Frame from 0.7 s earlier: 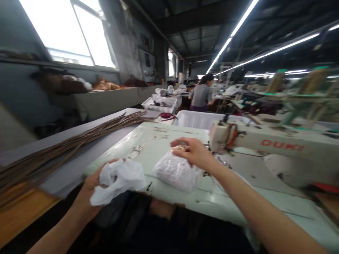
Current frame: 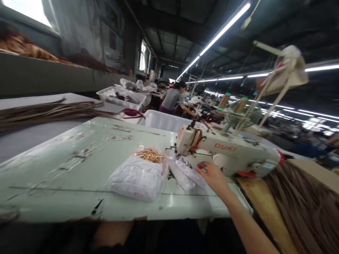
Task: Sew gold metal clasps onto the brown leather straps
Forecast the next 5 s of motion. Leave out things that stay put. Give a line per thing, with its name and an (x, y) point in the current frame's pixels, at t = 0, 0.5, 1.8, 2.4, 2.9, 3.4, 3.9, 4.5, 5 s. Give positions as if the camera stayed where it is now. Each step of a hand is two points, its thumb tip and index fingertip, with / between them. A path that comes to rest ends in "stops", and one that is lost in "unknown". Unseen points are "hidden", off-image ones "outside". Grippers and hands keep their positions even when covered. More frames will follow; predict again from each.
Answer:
white tissue paper sheet: hidden hidden (151, 155) (152, 150) (150, 147) (152, 145) (155, 145) (156, 144) (157, 144)
small metal thread snips: hidden hidden (160, 146) (166, 140) (165, 135) (168, 134) (169, 132) (167, 134) (170, 132)
right hand: (196, 168)/(197, 168) (193, 169)/(192, 170) (155, 149)/(156, 150) (158, 146)/(160, 145) (153, 141)/(159, 141) (157, 141)/(161, 142) (160, 139)/(165, 139) (158, 144)/(164, 144) (160, 144)/(166, 143)

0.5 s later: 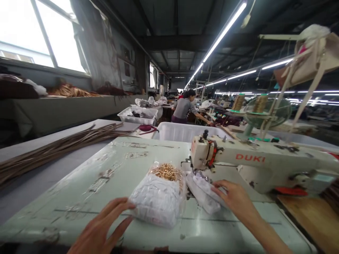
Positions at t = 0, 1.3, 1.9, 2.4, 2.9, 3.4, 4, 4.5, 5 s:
white tissue paper sheet: hidden (165, 174) (166, 168) (163, 166) (164, 164) (167, 164) (168, 163) (170, 163) (174, 174)
small metal thread snips: hidden (173, 163) (178, 156) (176, 152) (179, 151) (179, 148) (178, 151) (181, 147) (182, 155)
left hand: (133, 216)/(139, 200) (166, 169)/(168, 168) (165, 162)/(168, 161) (159, 158)/(160, 157) (159, 154)/(159, 154) (160, 150)/(160, 152) (160, 151)/(160, 153) (164, 151)/(164, 152) (171, 164)/(170, 164)
right hand: (214, 188)/(212, 187) (169, 167)/(169, 168) (170, 164)/(173, 163) (165, 160)/(171, 159) (169, 160)/(173, 160) (171, 158)/(176, 157) (170, 162)/(176, 161) (172, 163)/(178, 161) (173, 169)/(177, 163)

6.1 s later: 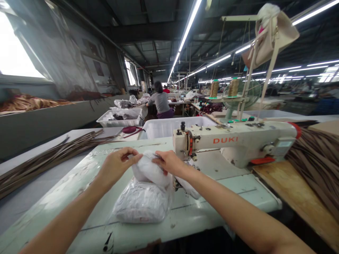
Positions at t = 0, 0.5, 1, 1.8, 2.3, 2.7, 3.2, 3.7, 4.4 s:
white tissue paper sheet: (150, 169) (151, 173) (149, 173) (150, 165) (150, 166) (150, 164) (148, 165) (156, 166) (150, 161)
small metal thread snips: (159, 157) (158, 163) (158, 158) (162, 161) (161, 160) (163, 161) (165, 158) (172, 161) (169, 157)
left hand: (142, 158)/(139, 158) (142, 166)/(143, 165) (147, 181)/(151, 162) (145, 161)/(145, 159) (143, 158)/(143, 162) (146, 162)/(144, 159) (146, 163)/(148, 161) (148, 176)/(147, 171) (145, 163)/(144, 161)
right hand: (152, 165)/(156, 167) (153, 163)/(153, 166) (152, 162)/(153, 166) (159, 164)/(163, 166) (157, 161)/(162, 165) (159, 174)/(164, 168) (160, 169)/(164, 169) (162, 169)/(162, 170) (167, 165)/(166, 161)

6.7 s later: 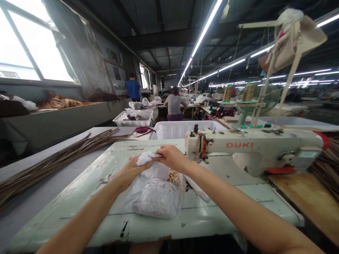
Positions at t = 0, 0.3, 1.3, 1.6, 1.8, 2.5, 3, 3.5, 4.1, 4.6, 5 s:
white tissue paper sheet: (148, 167) (150, 167) (147, 168) (147, 167) (148, 165) (150, 157) (153, 158) (154, 161) (153, 164) (154, 162) (151, 165)
small metal thread snips: (168, 155) (169, 158) (173, 151) (172, 147) (171, 146) (170, 148) (171, 146) (173, 157) (172, 156) (175, 153) (173, 159)
left hand: (155, 161)/(156, 158) (155, 160)/(154, 159) (144, 167)/(149, 158) (143, 163)/(144, 159) (147, 158)/(145, 157) unknown
right hand: (154, 159)/(158, 160) (165, 172)/(164, 166) (167, 153)/(171, 156) (169, 149)/(171, 150) (169, 148)/(173, 148) (162, 161)/(169, 157) (171, 150)/(173, 150) (165, 164)/(171, 164) (166, 159)/(171, 164) (168, 156)/(174, 158) (166, 166)/(173, 165)

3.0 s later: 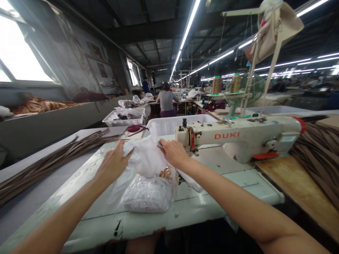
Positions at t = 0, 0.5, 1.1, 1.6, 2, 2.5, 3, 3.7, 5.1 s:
white tissue paper sheet: (141, 159) (143, 161) (142, 164) (143, 162) (140, 165) (144, 165) (147, 167) (144, 157) hidden
small metal thread snips: (160, 145) (163, 155) (162, 154) (165, 151) (164, 157) (163, 156) hidden hidden hidden
left hand: (134, 151)/(130, 148) (141, 147)/(137, 147) (143, 167)/(145, 165) (147, 160)/(149, 159) (149, 157)/(150, 159) (147, 159)/(148, 156) (146, 162)/(149, 157) unknown
right hand: (159, 148)/(163, 148) (155, 163)/(162, 162) (156, 157)/(162, 163) (157, 155)/(164, 156) (157, 165)/(164, 163) (160, 162)/(162, 160) (163, 164)/(166, 168) (162, 146)/(168, 150) unknown

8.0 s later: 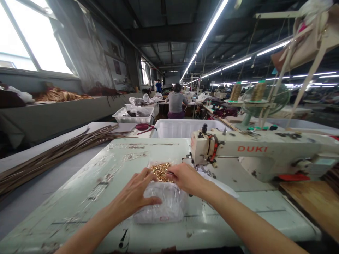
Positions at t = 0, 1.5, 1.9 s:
small metal thread snips: hidden (179, 159) (171, 154)
left hand: (161, 200)/(157, 184) (155, 175)/(158, 174) (158, 163)/(160, 162)
right hand: (170, 174)/(173, 177) (171, 177)/(169, 166) (161, 169)/(168, 160)

